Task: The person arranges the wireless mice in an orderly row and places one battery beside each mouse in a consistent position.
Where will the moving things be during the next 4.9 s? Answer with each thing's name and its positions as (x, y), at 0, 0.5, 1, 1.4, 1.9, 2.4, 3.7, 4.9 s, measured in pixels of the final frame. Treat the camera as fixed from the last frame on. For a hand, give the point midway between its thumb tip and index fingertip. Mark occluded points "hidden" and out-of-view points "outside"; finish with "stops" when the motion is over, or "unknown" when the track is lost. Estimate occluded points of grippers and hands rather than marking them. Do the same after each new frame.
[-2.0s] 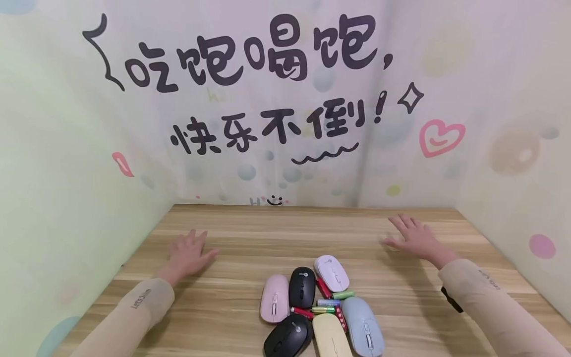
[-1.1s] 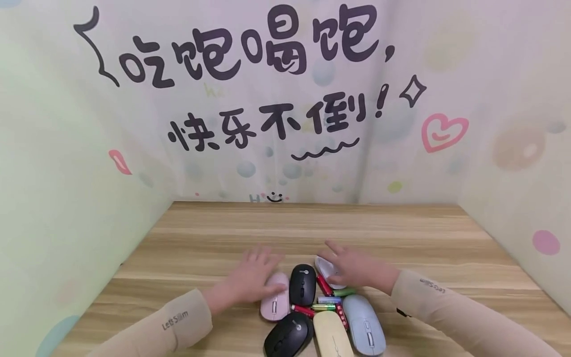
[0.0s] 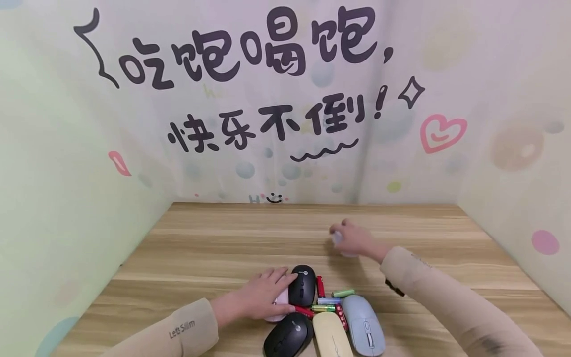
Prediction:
white wireless mouse: (344, 243) (363, 226) stops
small black wireless mouse: (302, 286) (302, 286) (302, 286) (302, 286) (302, 286) (302, 287) (308, 268) (312, 229)
right hand: (332, 240) (352, 220) (352, 220) (352, 206) (298, 272) (291, 280) (295, 264) (302, 226)

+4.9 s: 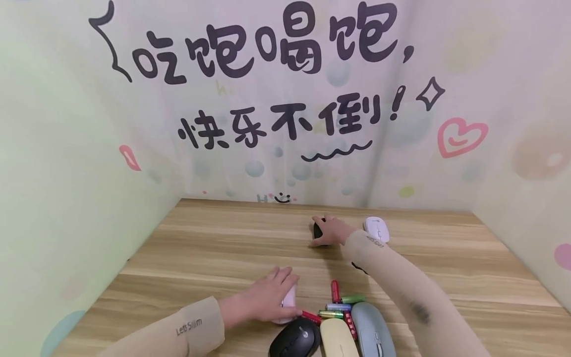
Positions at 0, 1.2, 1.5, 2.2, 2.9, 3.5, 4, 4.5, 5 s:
pink wireless mouse: (287, 300) (285, 298) (278, 282) (270, 228) (268, 227) stops
black wireless mouse: (295, 339) (295, 339) (295, 339) (295, 339) (295, 339) (301, 339) (306, 340) (302, 319) (266, 273)
left hand: (298, 293) (294, 290) (287, 274) (274, 224) (273, 223) unknown
right hand: (310, 228) (373, 322) stops

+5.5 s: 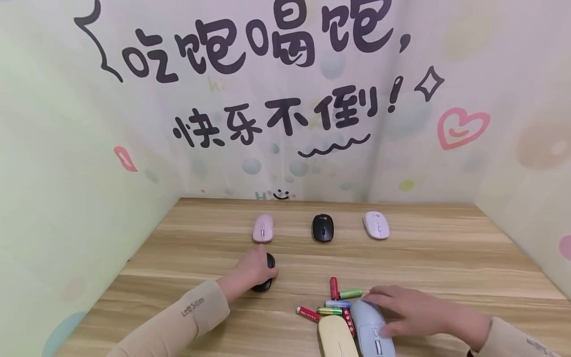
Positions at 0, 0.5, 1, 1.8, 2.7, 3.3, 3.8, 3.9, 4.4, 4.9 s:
light blue wireless mouse: (372, 329) (366, 330) (371, 327) (398, 267) (390, 267) stops
cream yellow wireless mouse: (338, 338) (338, 338) (338, 338) (338, 338) (338, 338) (338, 338) (338, 338) (338, 338) (327, 339) (326, 339)
right hand: (366, 314) (348, 320) (351, 311) (386, 249) (376, 250) (376, 254) (362, 246) (348, 256) (312, 355) (308, 352)

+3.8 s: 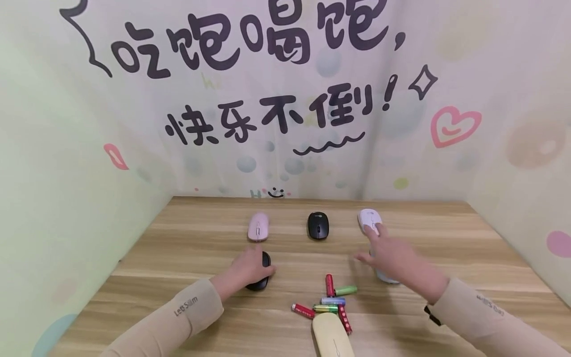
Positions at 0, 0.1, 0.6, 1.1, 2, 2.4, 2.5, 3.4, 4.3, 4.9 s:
cream yellow wireless mouse: (332, 337) (332, 337) (323, 336) (322, 336) (317, 268) (316, 271) (318, 272) (324, 274) stops
right hand: (357, 243) (344, 253) (308, 352) (304, 350) (299, 253) (300, 257) (302, 260) (309, 260) (346, 274) (348, 301)

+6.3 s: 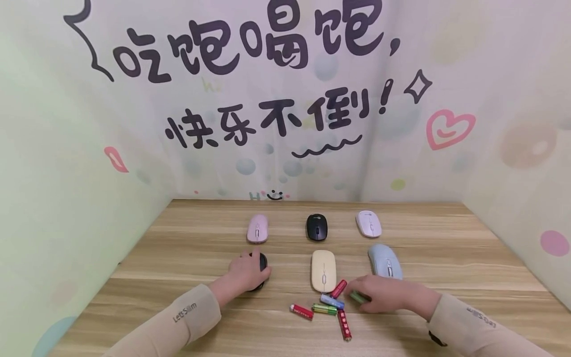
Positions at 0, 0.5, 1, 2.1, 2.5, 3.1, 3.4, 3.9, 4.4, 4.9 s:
light green battery: (359, 297) (375, 225) (391, 225) (385, 228) stops
red battery: (339, 289) (339, 289) (339, 289) (339, 289) (339, 289) (336, 293) (339, 296) (342, 295) (347, 295) (340, 235)
right hand: (351, 302) (371, 226) (387, 224) (384, 207) (340, 273) (337, 294) (337, 298) (339, 298) (341, 298) (336, 241)

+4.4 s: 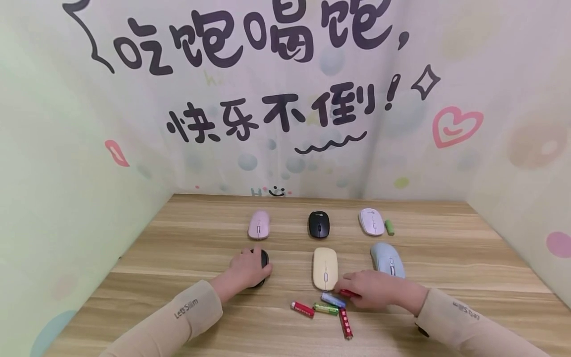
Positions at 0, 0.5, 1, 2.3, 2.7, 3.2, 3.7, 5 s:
red battery: (349, 294) (343, 233) (343, 229) (335, 227) stops
light blue battery: (333, 299) (333, 299) (333, 299) (333, 299) (333, 299) (330, 301) (330, 299) (392, 246)
right hand: (343, 296) (339, 238) (335, 221) (339, 209) (332, 249) (328, 302) (325, 301) (380, 247)

